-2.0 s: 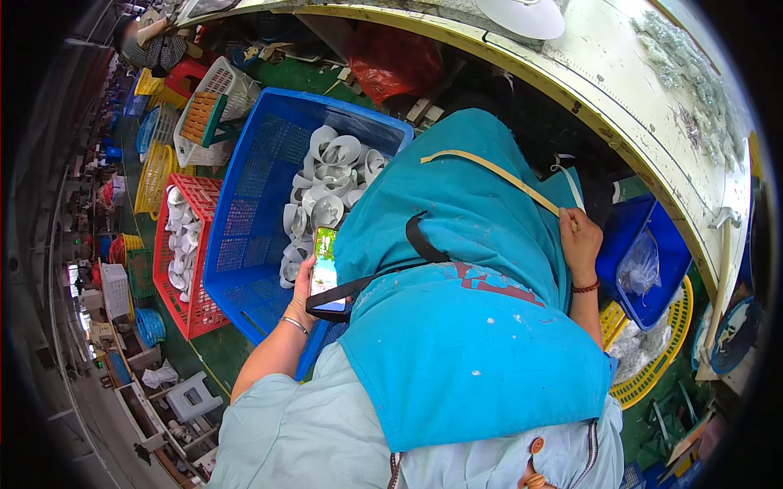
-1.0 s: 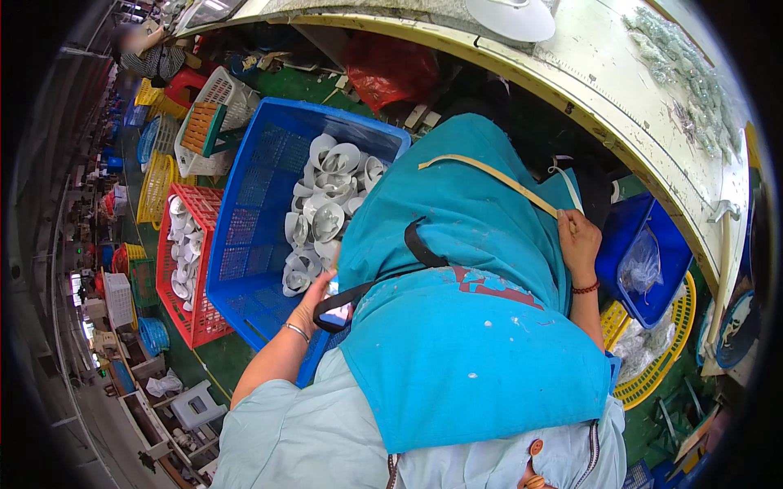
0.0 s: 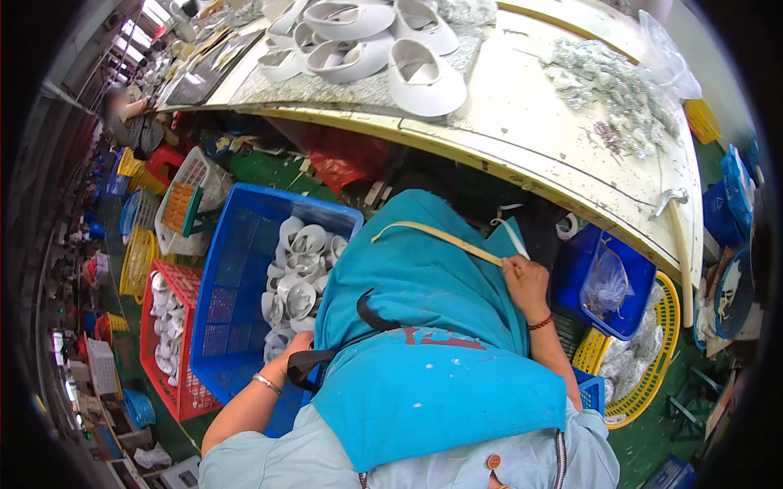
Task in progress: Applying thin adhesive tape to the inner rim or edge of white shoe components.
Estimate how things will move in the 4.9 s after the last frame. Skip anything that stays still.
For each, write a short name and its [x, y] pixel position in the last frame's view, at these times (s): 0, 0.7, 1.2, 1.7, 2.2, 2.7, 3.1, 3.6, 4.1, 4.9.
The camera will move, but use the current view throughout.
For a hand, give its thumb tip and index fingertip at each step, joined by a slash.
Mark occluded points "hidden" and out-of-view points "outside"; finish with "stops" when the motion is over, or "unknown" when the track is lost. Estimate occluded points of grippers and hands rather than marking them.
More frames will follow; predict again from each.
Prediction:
adhesive tape strip with tan backing: [458, 242] [465, 243] [448, 238] [463, 236] [466, 234] [463, 230] [463, 229] [469, 236] [474, 222] [471, 226]
left hand: [333, 350]/[333, 341] [355, 272]/[357, 261] [474, 205]/[476, 200] [534, 222]/[533, 219] [518, 222]/[516, 223] [502, 206]/[499, 207] [493, 208]/[489, 211] [513, 206]/[508, 210] [415, 226]/[412, 232] [435, 222]/[447, 227]
right hand: [504, 261]/[509, 266] [503, 263]/[508, 269] [488, 258]/[491, 261] [493, 254]/[500, 264] [493, 251]/[500, 261] [493, 250]/[497, 258] [491, 249]/[497, 258] [496, 255]/[503, 265] [507, 244]/[508, 252] [502, 223]/[502, 227]

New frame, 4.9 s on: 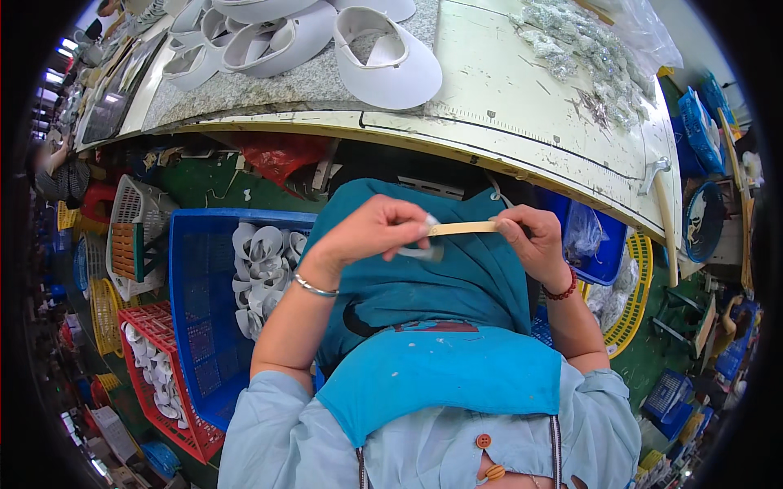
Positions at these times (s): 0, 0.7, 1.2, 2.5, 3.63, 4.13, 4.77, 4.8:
adhesive tape strip with tan backing: [465, 227] [454, 218] [443, 230] [429, 215] [433, 231] [432, 230] [456, 239] [454, 240]
left hand: [425, 229]/[437, 230] [375, 226]/[379, 215] [420, 237]/[441, 193] [418, 227]/[419, 224] [428, 232]/[431, 230] [416, 230]/[414, 212] [441, 227]/[439, 207] [441, 227]/[439, 207]
right hand: [501, 222]/[498, 223] [534, 213]/[533, 215] [442, 239]/[439, 209] [437, 225]/[434, 211] [438, 246]/[427, 206] [437, 212]/[417, 215] [449, 207]/[440, 204] [447, 209]/[437, 208]

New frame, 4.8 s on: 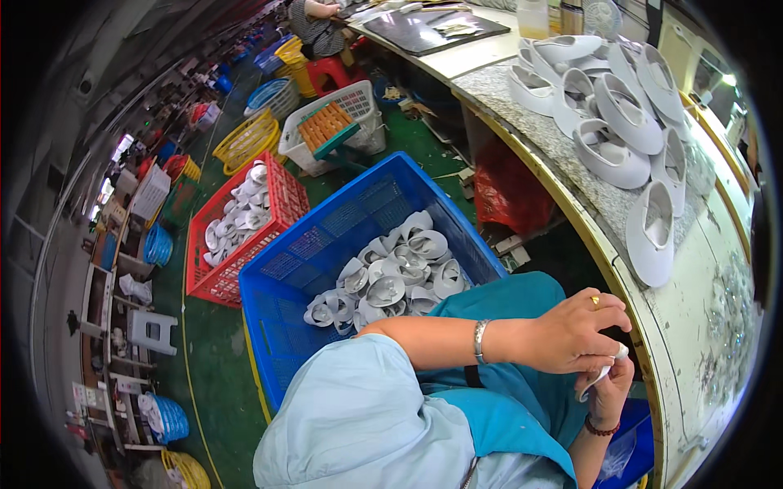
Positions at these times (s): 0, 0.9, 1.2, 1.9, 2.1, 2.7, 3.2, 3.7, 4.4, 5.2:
adhesive tape strip with tan backing: [596, 378] [594, 384] [620, 359] [632, 382] [636, 389] [578, 379] [556, 368] [558, 367] [554, 369] [567, 372]
white shoe upper: [651, 232] [651, 232] [651, 232] [640, 246] [638, 246] [543, 369] [541, 361] [545, 360] [540, 362] [546, 357]
left hand: [606, 364]/[615, 352] [605, 355]/[616, 350] [611, 340]/[627, 327] [646, 233]/[663, 228] [637, 240]/[647, 227] [543, 362]/[553, 351] [546, 351]/[551, 352] [555, 351]/[554, 354] [553, 361]/[550, 357] [555, 359]/[554, 354]
right hand: [605, 357]/[598, 351] [591, 375]/[580, 360] [610, 367]/[602, 367] [636, 383]/[626, 383] [639, 391]/[626, 393] [584, 385]/[574, 392] [562, 376]/[553, 383] [562, 376]/[555, 383] [558, 375]/[553, 386] [558, 369]/[561, 377]

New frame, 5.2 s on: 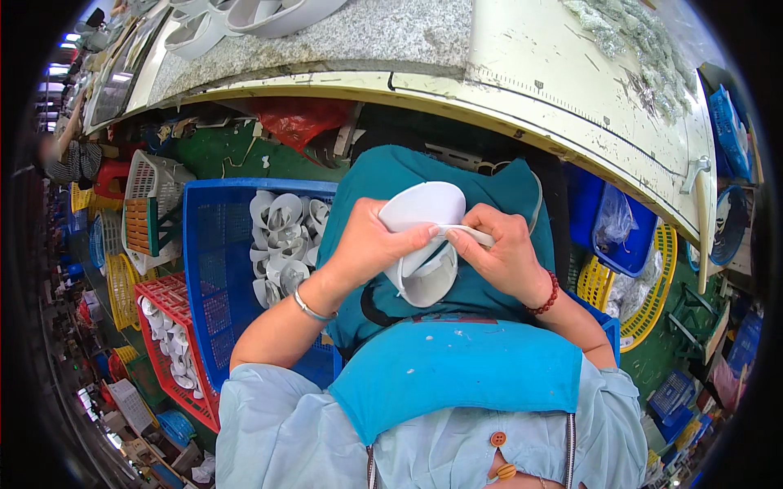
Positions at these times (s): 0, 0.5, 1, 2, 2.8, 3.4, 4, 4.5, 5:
adhesive tape strip with tan backing: [465, 231] [468, 219] [483, 194] [511, 90] [517, 104] [516, 223] [499, 233] [498, 236] [492, 235]
white shoe upper: [423, 241] [427, 218] [306, 255] hidden hidden hidden hidden hidden hidden
white shoe upper: outside outside outside [480, 37] [478, 51] [504, 236] [499, 240] [492, 235] [486, 239]
left hand: [435, 234]/[434, 224] [440, 223]/[438, 213] [318, 251]/[310, 233] [470, 42]/[464, 17] [479, 39]/outside [481, 225]/[483, 211] [488, 233]/[490, 213] [490, 238]/[489, 215] [486, 240]/[489, 214]
right hand: [450, 238]/[465, 238] [452, 222]/[470, 218] [483, 199]/[493, 202] [512, 87]/[507, 87] [520, 99]/[512, 101] [522, 229]/[516, 231] [507, 236]/[508, 240] [499, 241]/[513, 241] [496, 241]/[511, 241]

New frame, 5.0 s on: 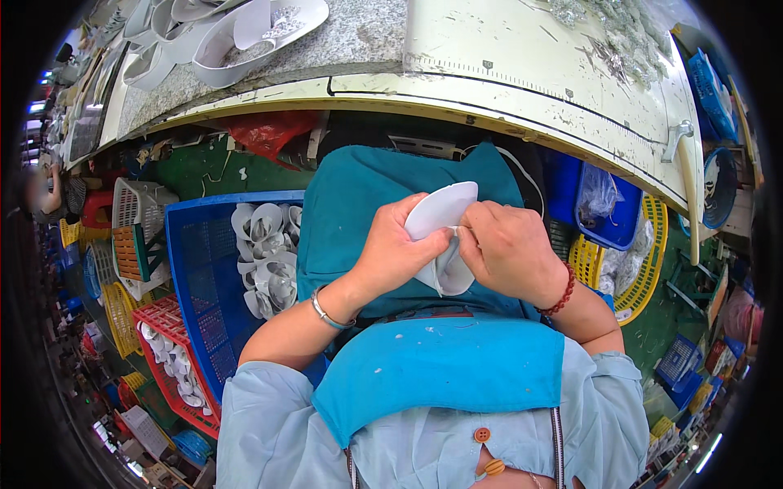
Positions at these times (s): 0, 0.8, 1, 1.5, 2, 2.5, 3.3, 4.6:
adhesive tape strip with tan backing: [458, 229] [475, 228] [468, 228] [481, 231] [467, 229] [492, 209] [516, 183] [490, 231]
white shoe upper: [442, 237] [439, 236] [443, 240] [445, 243] [443, 241] [281, 261] hidden hidden
white shoe upper: [259, 38] [259, 38] [259, 38] [259, 38] [259, 38] [259, 38] [329, 22] [457, 241]
left hand: [451, 235]/[453, 207] [447, 230]/[451, 205] [443, 228]/[451, 207] [461, 234]/[454, 217] [457, 228]/[455, 213] [276, 246]/[275, 237] [296, 73]/[302, 34] [455, 228]/[464, 213]
right hand: [461, 235]/[477, 233] [463, 229]/[486, 219] [474, 231]/[486, 226] [472, 235]/[480, 232] [467, 231]/[480, 234] [486, 199]/[491, 197] [515, 196]/[509, 172] [502, 238]/[477, 177]

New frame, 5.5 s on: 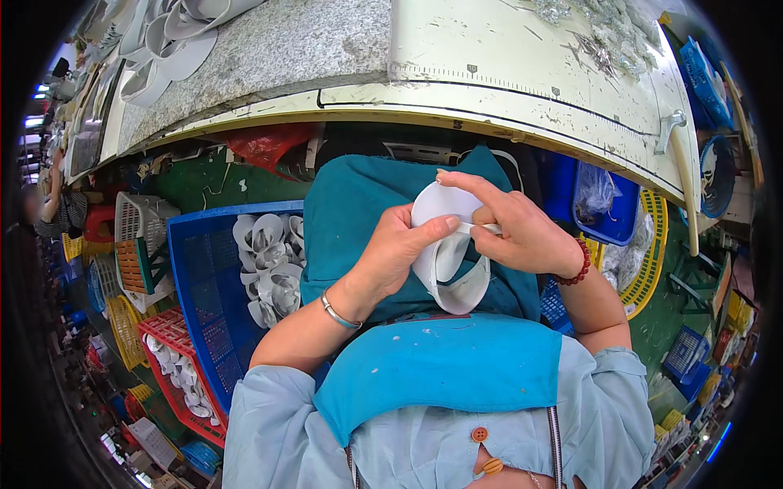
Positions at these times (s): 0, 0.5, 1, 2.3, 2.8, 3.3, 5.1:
adhesive tape strip with tan backing: [475, 227] [473, 228] [477, 230] [502, 193] [475, 211] [487, 201] [486, 212]
white shoe upper: [450, 246] [450, 248] [450, 246] [317, 253] hidden hidden hidden
white shoe upper: outside outside outside outside outside [372, 38] [455, 212]
white shoe upper: [210, 12] [210, 12] [210, 12] [210, 12] [210, 12] [218, 45] [247, 34]
left hand: [452, 222]/[457, 218] [448, 219]/[457, 220] [457, 230]/[458, 223] [329, 259]/[323, 247] outside [369, 37]/[388, 5] [461, 221]/[454, 212]
right hand: [485, 234]/[447, 174] [482, 235]/[444, 174] [487, 243]/[458, 180] [489, 192]/[500, 189] [467, 219]/[470, 207] [485, 208]/[483, 176] [473, 216]/[470, 209]

